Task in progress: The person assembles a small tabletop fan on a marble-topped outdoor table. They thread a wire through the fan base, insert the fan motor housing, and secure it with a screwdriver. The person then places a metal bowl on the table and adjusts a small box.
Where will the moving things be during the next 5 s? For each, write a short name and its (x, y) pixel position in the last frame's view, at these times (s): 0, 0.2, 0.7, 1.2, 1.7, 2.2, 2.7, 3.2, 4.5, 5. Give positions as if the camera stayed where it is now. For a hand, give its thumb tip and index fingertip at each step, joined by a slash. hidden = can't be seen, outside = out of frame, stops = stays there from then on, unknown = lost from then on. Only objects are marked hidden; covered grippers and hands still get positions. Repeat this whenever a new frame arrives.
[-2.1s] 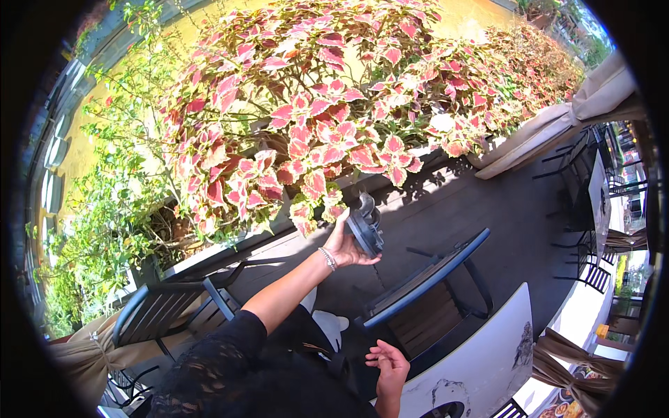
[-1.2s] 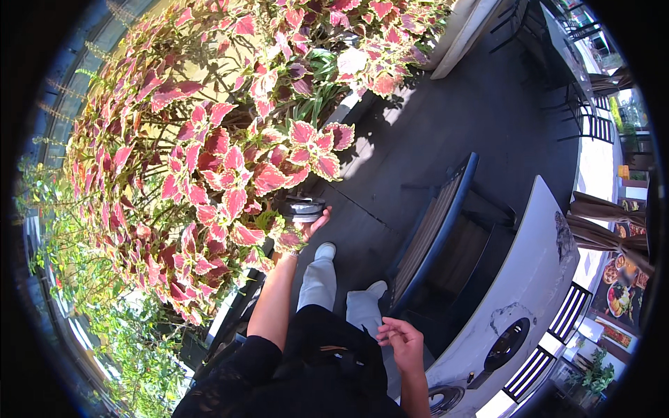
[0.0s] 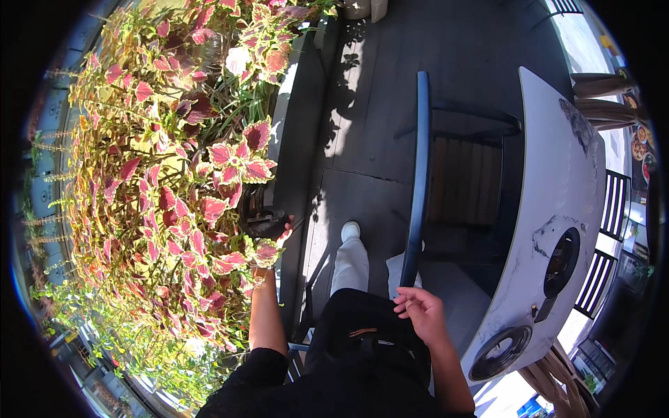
cast-iron gas burner with twin tubes: (266, 225) (267, 227) (276, 215) (299, 228) (536, 245) (555, 199) (555, 194) (555, 201) (567, 210) (567, 210)
thin brass wire: hidden hidden hidden hidden hidden hidden (544, 245) (555, 280) (564, 272) (575, 246)
left hand: (261, 216)/(289, 218) (257, 219)/(282, 212) (260, 212)/(283, 205) (262, 234)/(301, 212) (504, 258)/(537, 212) (534, 209)/(556, 173) (534, 201)/(557, 171) (533, 206)/(559, 179) (579, 243)/(575, 246) (591, 226)/(588, 225)
right hand: (408, 301)/(398, 290) (407, 300)/(397, 291) (411, 307)/(404, 296) (444, 315)/(441, 303) (500, 312)/(500, 304) (502, 282)/(506, 282) (508, 298)/(509, 298) (517, 319)/(517, 320) (547, 304)/(546, 304) (561, 274)/(560, 272)

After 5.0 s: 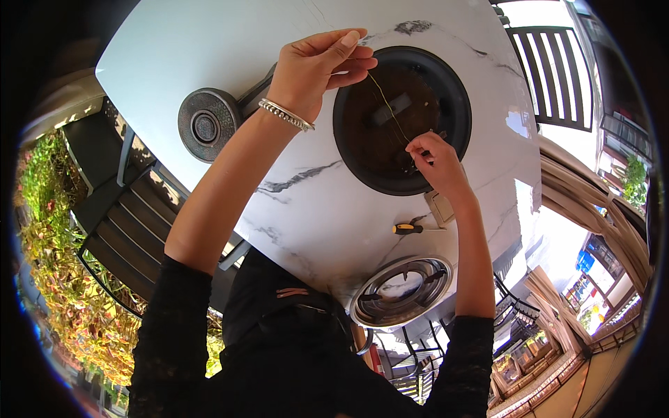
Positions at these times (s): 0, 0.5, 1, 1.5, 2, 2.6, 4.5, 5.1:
thin brass wire: (383, 96) (388, 86) (385, 81) (379, 112) (354, 168) (325, 208) (359, 112) (354, 121)
left hand: (351, 38)/(362, 38) (368, 42)/(375, 44) (361, 29)/(371, 33) (330, 1)/(345, 3) (305, 35)/(323, 38) (252, 35)/(273, 36) (323, 77)/(345, 85) (331, 97)/(349, 104)
right hand: (413, 152)/(411, 148) (412, 155)/(410, 151) (407, 157)/(407, 158) (395, 211)/(392, 206) (383, 270)/(376, 267) (377, 295)/(379, 292) (412, 156)/(411, 153) (411, 160)/(408, 158)

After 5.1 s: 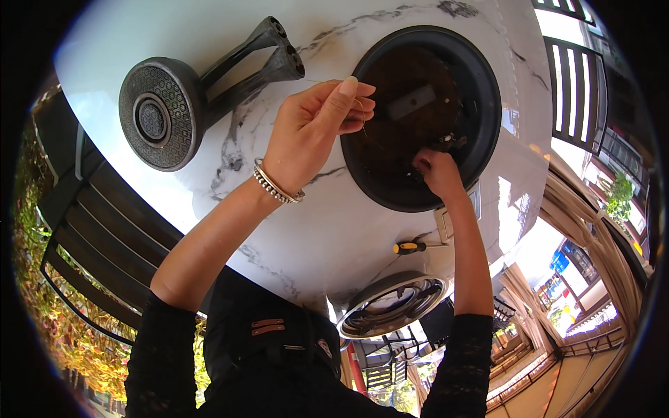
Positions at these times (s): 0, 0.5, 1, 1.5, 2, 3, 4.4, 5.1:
thin brass wire: (363, 113) (357, 111) (353, 128) (345, 140) (345, 144) (341, 147) (445, 95) (463, 161)
left hand: (351, 81)/(371, 93) (348, 90)/(361, 90) (340, 113)/(347, 104) (333, 120)/(337, 114) (317, 110)/(326, 107) unknown
right hand: (420, 163)/(416, 161) (422, 164)/(420, 161) (419, 166)/(420, 164) (415, 168)/(417, 164) (417, 172)/(418, 170) (422, 172)/(420, 171) (420, 159)/(423, 159) (422, 169)/(425, 172)

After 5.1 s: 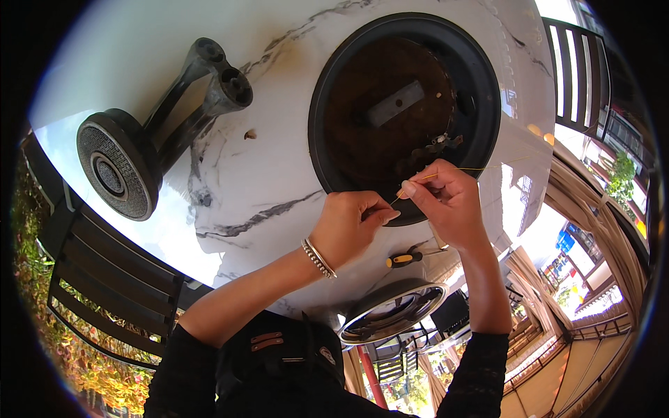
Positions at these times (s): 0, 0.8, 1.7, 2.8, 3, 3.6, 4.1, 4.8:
thin brass wire: (460, 169) (460, 83) (475, 91) (482, 97) (472, 91) (473, 86) (359, 118) (370, 112)
left hand: (390, 215)/(382, 212) (325, 191)/(324, 194) (307, 199)/(297, 192) (281, 186)/(298, 183) (281, 185)/(298, 181) (290, 187)/(299, 176) (291, 186)/(300, 174) (297, 187)/(299, 177)
right hand: (412, 182)/(416, 185) (421, 170)/(421, 168) (419, 171)/(418, 169) (420, 162)/(423, 163) (420, 162)/(422, 163) (419, 171)/(419, 169) (418, 173)/(417, 172) (420, 177)/(417, 174)

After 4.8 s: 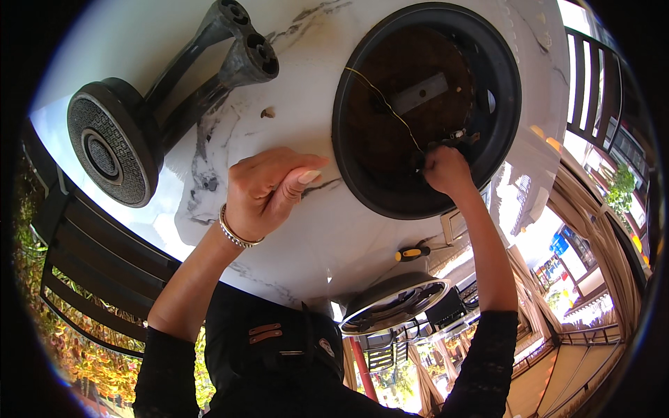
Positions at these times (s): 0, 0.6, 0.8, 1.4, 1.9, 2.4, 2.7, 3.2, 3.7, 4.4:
thin brass wire: (385, 100) (425, 72) (419, 72) (446, 68) (428, 63) (407, 69) (437, 64) (442, 65) (478, 112) (495, 231)
left hand: (316, 174)/(317, 163) (318, 173)/(318, 164) (318, 174)/(318, 166) (320, 174)/(319, 166) (320, 175)/(319, 167) (322, 174)/(322, 167) (320, 173)/(320, 165) (319, 170)/(321, 164) (319, 167)/(326, 159) (410, 271)/(424, 254)
right hand: (431, 170)/(428, 168) (425, 167)/(427, 167) (425, 168)/(426, 167) (431, 170)/(428, 169) (430, 173)/(430, 173) (426, 170)/(428, 171) (428, 166)/(429, 167) (423, 151)/(425, 152) (438, 160)/(441, 166) (452, 260)/(450, 261)

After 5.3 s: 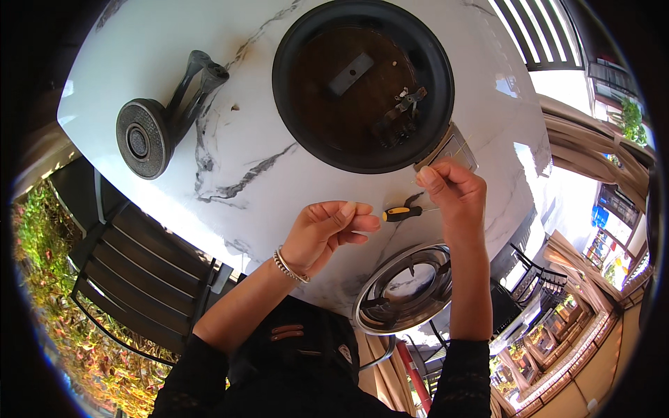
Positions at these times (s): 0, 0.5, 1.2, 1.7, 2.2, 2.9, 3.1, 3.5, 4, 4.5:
thin brass wire: (441, 146) (430, 131) (304, 83) (326, 49) (322, 53) (330, 64) (331, 69) (333, 63) (329, 73) (326, 89)
left hand: (349, 205)/(367, 210) (283, 187)/(291, 176) (301, 82)/(313, 96) (322, 49)/(338, 57) (301, 20)/(313, 25) (307, 33)/(314, 37) (310, 38)/(317, 40) (311, 38)/(315, 43) (303, 44)/(309, 52) (296, 47)/(305, 54)
right hand: (425, 171)/(423, 179) (391, 177)/(395, 184) (361, 207)/(364, 215) (371, 144)/(371, 143) (387, 124)/(386, 123) (388, 130)/(389, 129) (390, 133)/(390, 131) (390, 140)/(391, 137) (397, 141)/(393, 140) (396, 146)/(392, 145)

